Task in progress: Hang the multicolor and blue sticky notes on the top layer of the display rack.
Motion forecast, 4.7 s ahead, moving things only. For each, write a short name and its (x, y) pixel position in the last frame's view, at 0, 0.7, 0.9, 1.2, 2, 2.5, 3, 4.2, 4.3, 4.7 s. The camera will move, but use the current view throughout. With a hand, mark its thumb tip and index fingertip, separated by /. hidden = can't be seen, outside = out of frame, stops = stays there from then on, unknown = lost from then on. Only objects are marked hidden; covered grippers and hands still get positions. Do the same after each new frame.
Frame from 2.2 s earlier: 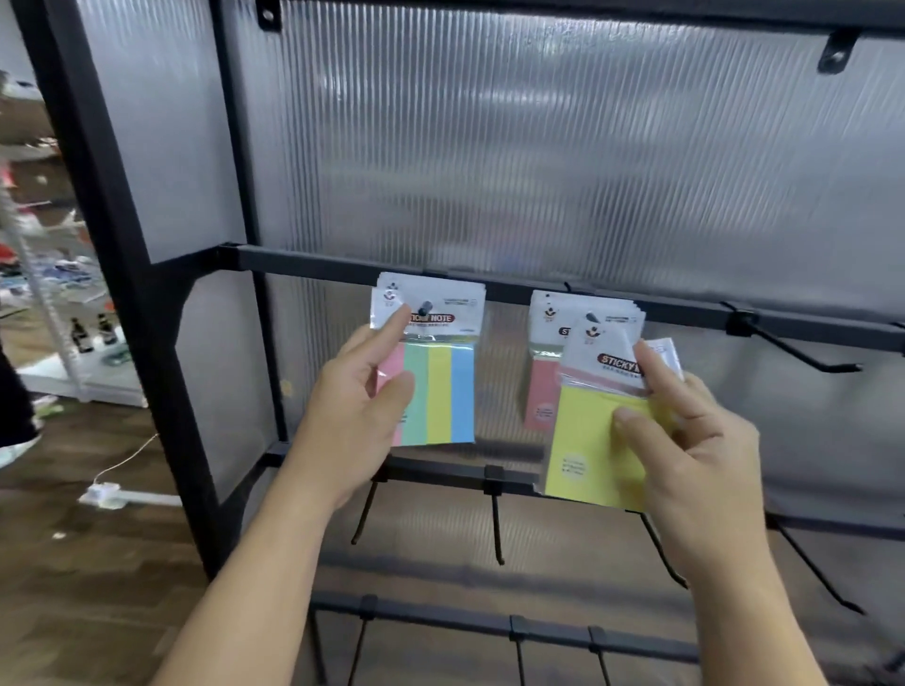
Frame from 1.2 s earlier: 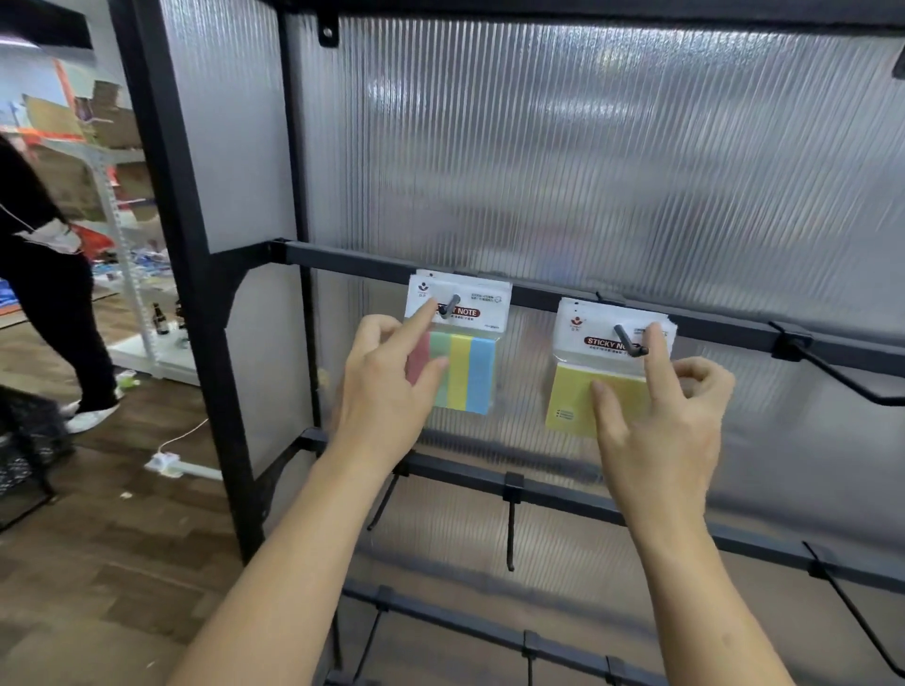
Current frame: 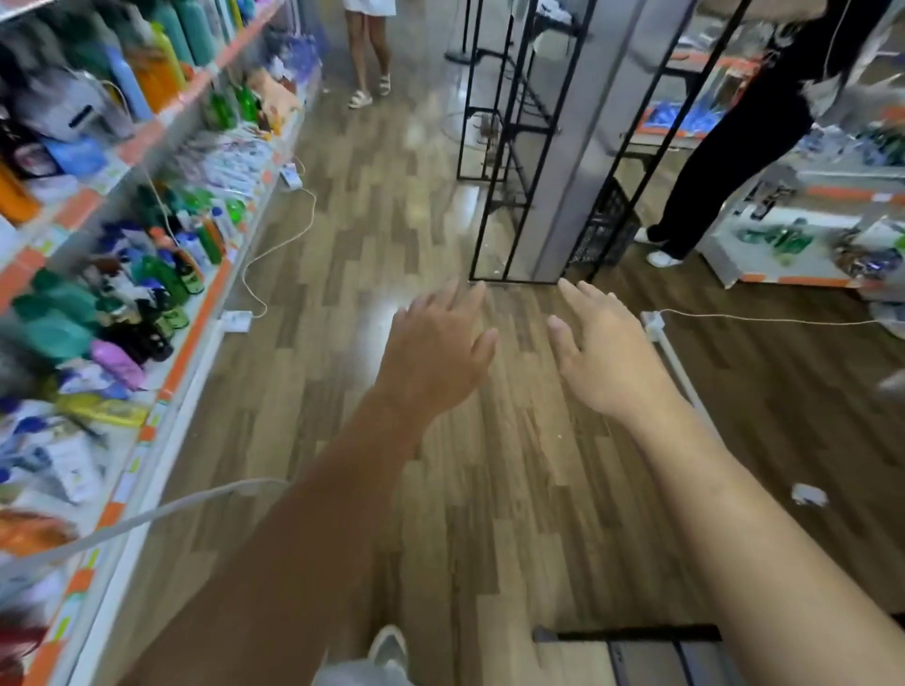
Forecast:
left hand: (492, 330)/(474, 289) (479, 133)/(468, 105) (466, 100)/(455, 75) (441, 69)/(430, 52) outside outside outside outside outside outside
right hand: (554, 314)/(565, 275) (529, 130)/(534, 115) (508, 98)/(516, 81) (473, 58)/(484, 48) outside outside outside outside outside outside

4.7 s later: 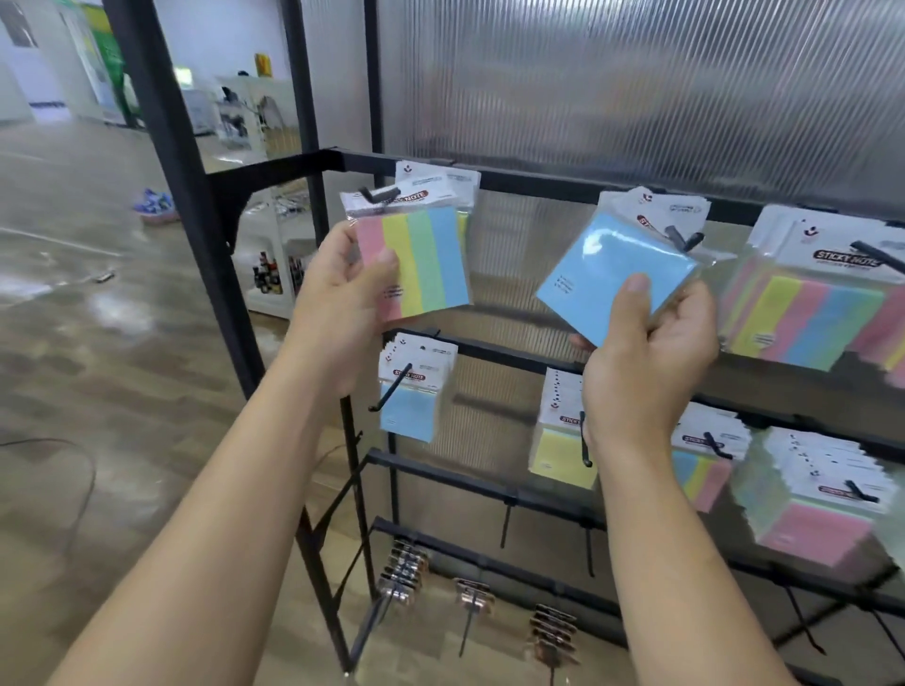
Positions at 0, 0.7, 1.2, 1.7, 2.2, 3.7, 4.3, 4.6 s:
multicolor sticky note pack (pink, yellow, green, blue): (410, 252) (426, 286) (668, 438) outside outside hidden hidden hidden
blue sticky note pack: (619, 276) (622, 311) (829, 501) outside hidden hidden hidden hidden
left hand: (390, 254)/(402, 233) (400, 295)/(416, 271) (641, 438)/(654, 426) outside outside unknown
right hand: (640, 275)/(641, 268) (631, 335)/(630, 353) (828, 520)/(849, 500) outside unknown

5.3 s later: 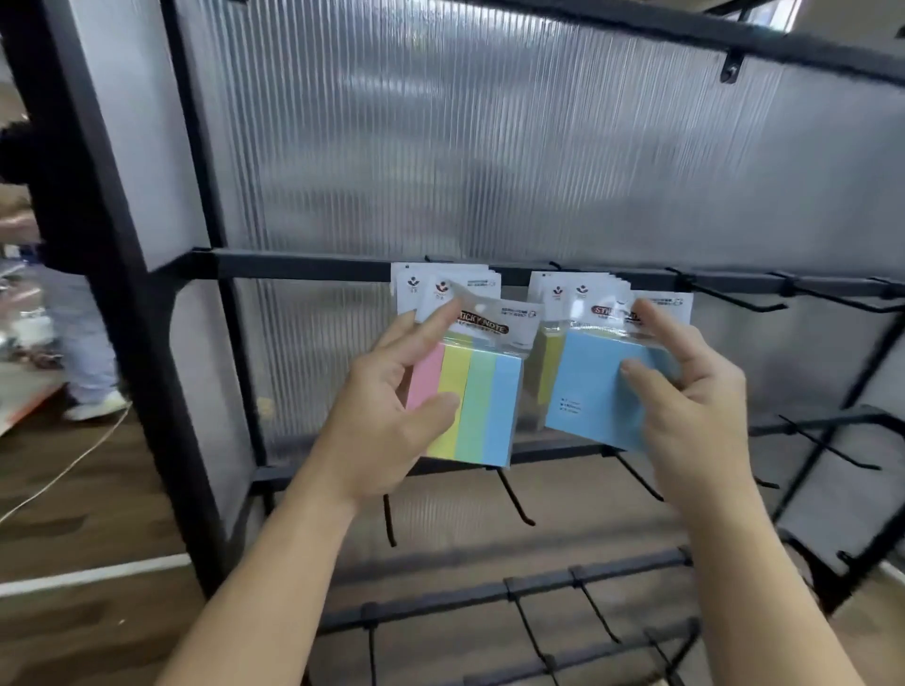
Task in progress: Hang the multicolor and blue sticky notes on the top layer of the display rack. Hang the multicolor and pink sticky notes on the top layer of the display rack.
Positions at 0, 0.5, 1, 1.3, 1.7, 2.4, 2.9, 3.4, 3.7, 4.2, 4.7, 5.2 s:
multicolor sticky note pack (pink, yellow, green, blue): (470, 382) (477, 372) (470, 359) (457, 345) (454, 335) hidden hidden hidden hidden hidden hidden hidden
blue sticky note pack: (611, 372) (626, 362) (617, 375) (591, 346) (588, 342) hidden hidden hidden hidden hidden hidden hidden
left hand: (460, 396)/(480, 298) (474, 389)/(470, 295) (455, 372)/(461, 291) (444, 363)/(433, 281) (434, 376)/(411, 305) outside unknown
right hand: (624, 354)/(636, 295) (636, 348)/(654, 291) (625, 359)/(635, 298) (589, 343)/(604, 282) (592, 367)/(613, 324) outside unknown

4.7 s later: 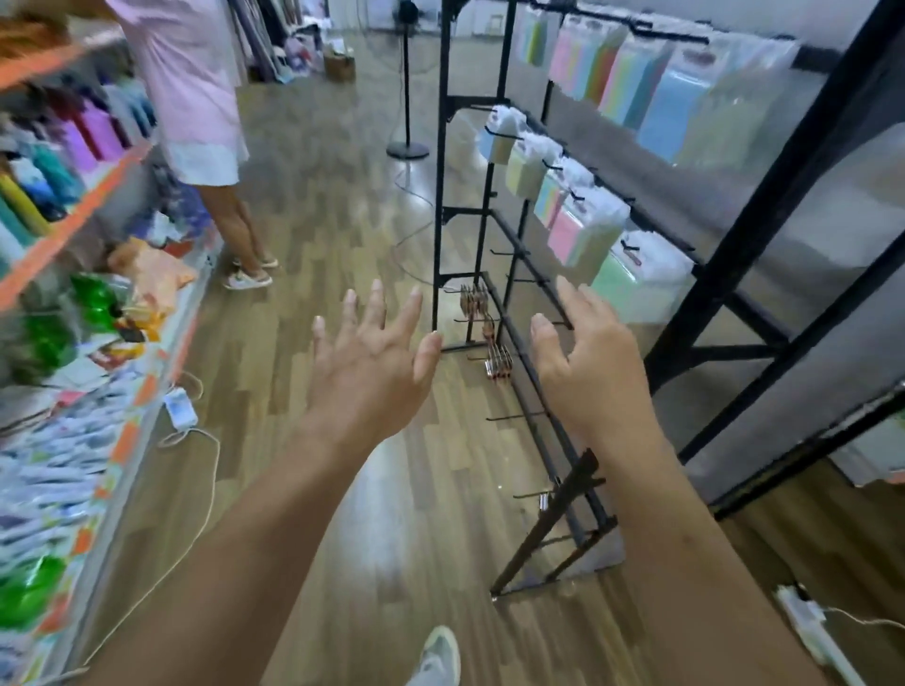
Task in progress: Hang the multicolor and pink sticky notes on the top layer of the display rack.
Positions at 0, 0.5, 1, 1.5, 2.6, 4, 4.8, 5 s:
multicolor sticky note pack (pink, green, blue, yellow): (532, 34) (532, 34) (532, 34) (532, 34) (499, 25) (481, 98) (545, 410) (643, 662)
pink sticky note pack: (566, 54) (566, 54) (566, 54) (566, 54) (526, 31) (467, 113) (449, 487) outside
left hand: (434, 330)/(414, 279) (436, 162)/(428, 137) (466, 79)/(470, 68) (520, 61)/(520, 47) (492, 32)/(493, 21) (480, 100)/(489, 92) (554, 422)/(569, 422) (645, 659)/outside
right hand: (538, 318)/(556, 279) (488, 153)/(508, 135) (502, 92)/(519, 81) (552, 60)/(566, 51) (526, 36)/(529, 33) (461, 122)/(467, 104) (428, 485)/(437, 525) outside

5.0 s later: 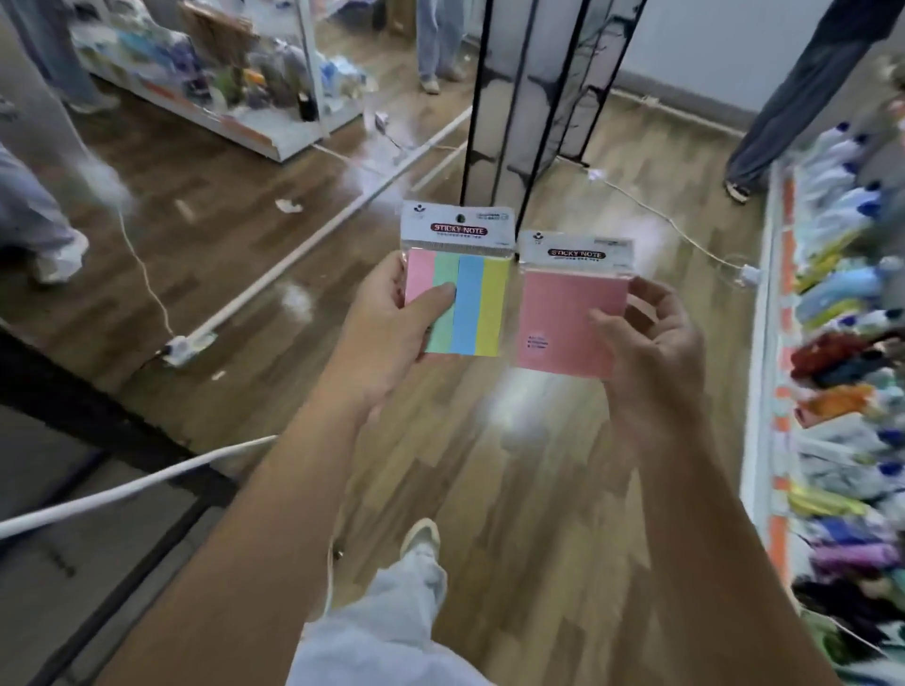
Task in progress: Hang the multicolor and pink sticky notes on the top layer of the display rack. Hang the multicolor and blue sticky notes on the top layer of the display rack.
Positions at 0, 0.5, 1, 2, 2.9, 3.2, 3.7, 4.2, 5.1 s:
multicolor sticky note pack (pink, green, blue, yellow): (455, 281) (585, 104) outside outside outside outside outside outside hidden
pink sticky note pack: (571, 306) (667, 126) outside outside outside outside outside outside hidden
left hand: (444, 289)/(451, 265) (576, 112)/(578, 100) (663, 0)/outside outside outside outside outside outside (700, 42)/(698, 49)
right hand: (589, 311)/(617, 278) (675, 130)/(698, 102) (746, 1)/outside outside outside outside outside outside (687, 18)/(671, 22)

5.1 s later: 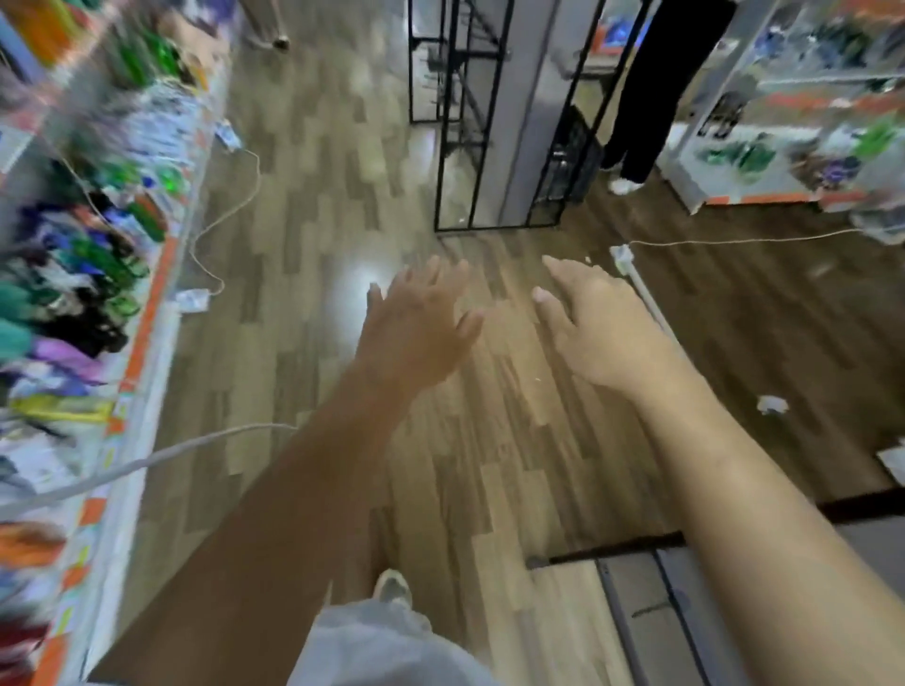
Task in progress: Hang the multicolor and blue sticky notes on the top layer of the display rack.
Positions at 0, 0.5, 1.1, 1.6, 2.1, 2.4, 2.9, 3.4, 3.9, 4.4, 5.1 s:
left hand: (477, 307)/(462, 264) (425, 125)/(406, 93) outside outside outside outside outside outside outside outside outside
right hand: (540, 288)/(549, 254) (461, 124)/(475, 96) outside outside outside outside outside outside outside outside outside

